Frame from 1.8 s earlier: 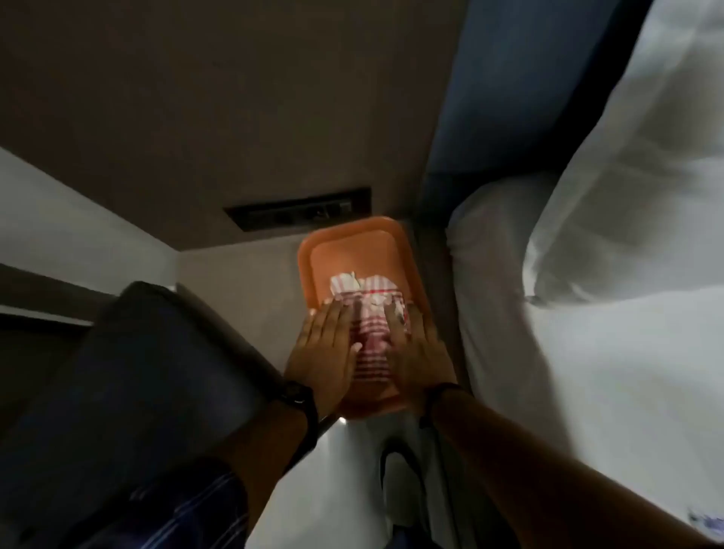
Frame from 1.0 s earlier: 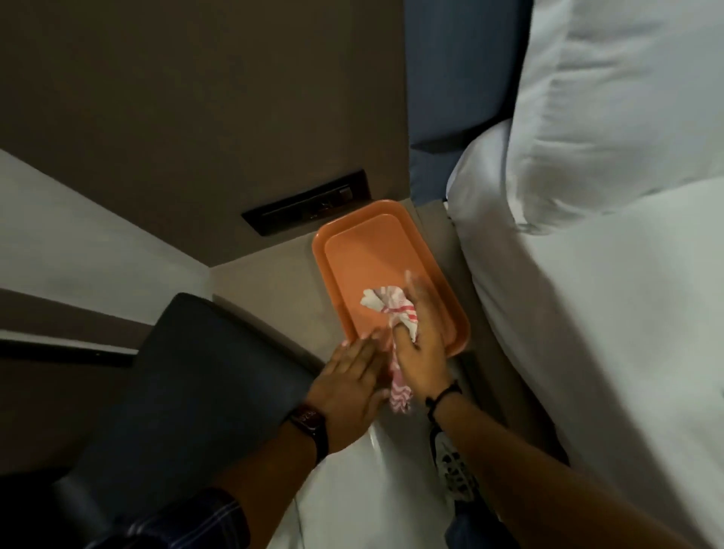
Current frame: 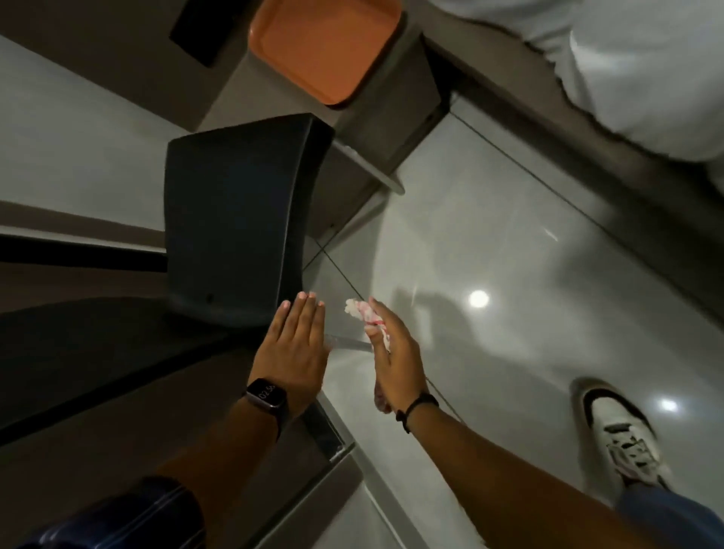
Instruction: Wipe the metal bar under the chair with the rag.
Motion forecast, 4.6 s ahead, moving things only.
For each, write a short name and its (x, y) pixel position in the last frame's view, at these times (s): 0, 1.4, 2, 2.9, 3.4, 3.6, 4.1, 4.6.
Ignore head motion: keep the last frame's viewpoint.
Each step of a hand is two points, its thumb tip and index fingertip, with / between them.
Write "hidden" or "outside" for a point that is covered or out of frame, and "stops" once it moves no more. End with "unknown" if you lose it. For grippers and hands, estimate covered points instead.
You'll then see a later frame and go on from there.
red and white checkered rag: (371, 323) (335, 345) (328, 340) (335, 339) (328, 332) (354, 332) (356, 332) (335, 328)
left hand: (332, 340)/(320, 298) (303, 339)/(306, 306) (300, 337)/(308, 301) (300, 333)/(309, 297) (301, 334)/(306, 294) (302, 337)/(304, 296) (305, 338)/(313, 294) (302, 337)/(314, 290)
right hand: (369, 330)/(368, 301) (339, 336)/(324, 326) (325, 325)/(315, 317) (326, 321)/(310, 316) (326, 320)/(310, 320) (366, 330)/(352, 332) (364, 334)/(354, 331) (350, 329)/(334, 329)

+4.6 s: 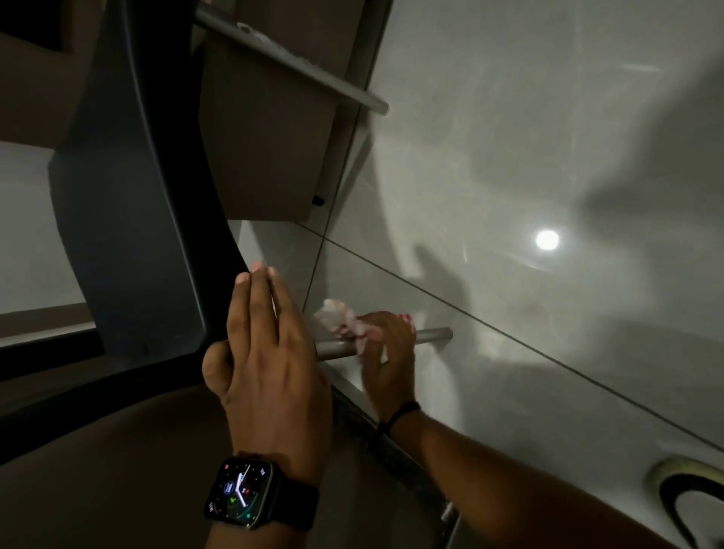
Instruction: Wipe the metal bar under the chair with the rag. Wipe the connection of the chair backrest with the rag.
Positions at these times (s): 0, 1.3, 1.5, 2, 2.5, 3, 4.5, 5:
red and white checkered rag: (356, 327) (370, 321) (342, 328) (259, 28) (251, 27) (242, 34) outside (245, 16)
left hand: (284, 362)/(263, 267) (272, 368)/(252, 273) (258, 307)/(219, 194) outside (175, 1)/outside (178, 6)/outside outside outside
right hand: (378, 318)/(356, 328) (366, 321)/(363, 328) (369, 262)/(338, 277) (286, 8)/(271, 24) (259, 36)/(256, 46) (252, 43)/(255, 34) (210, 10)/outside outside

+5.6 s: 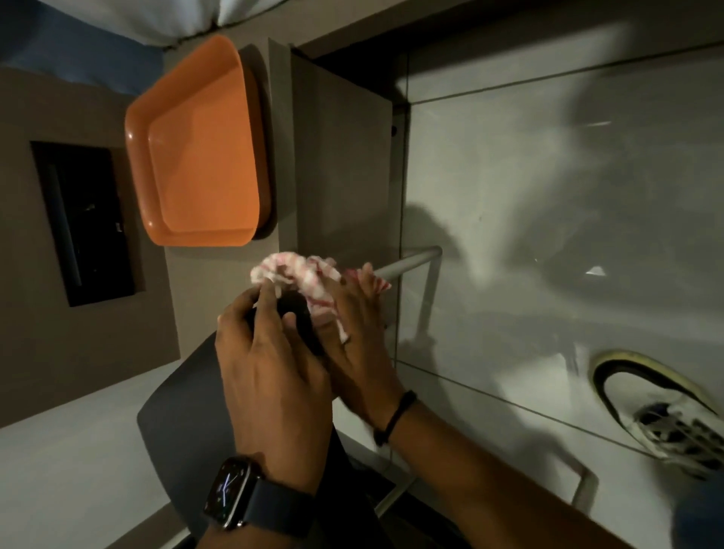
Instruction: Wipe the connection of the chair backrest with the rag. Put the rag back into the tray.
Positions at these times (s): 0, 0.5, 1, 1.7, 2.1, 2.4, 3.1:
red and white checkered rag: (317, 283) (313, 285) (334, 277) (331, 278) (297, 258) outside (197, 151)
left hand: (286, 319)/(264, 283) (289, 318)/(263, 280) (282, 318)/(258, 281) (281, 325)/(257, 284) (240, 309)/(248, 272) outside (198, 179)/(195, 188)
right hand: (311, 306)/(308, 265) (317, 275)/(305, 281) (327, 264)/(314, 250) (344, 259)/(324, 251) (256, 172)/(279, 221) outside (200, 146)/(200, 126)

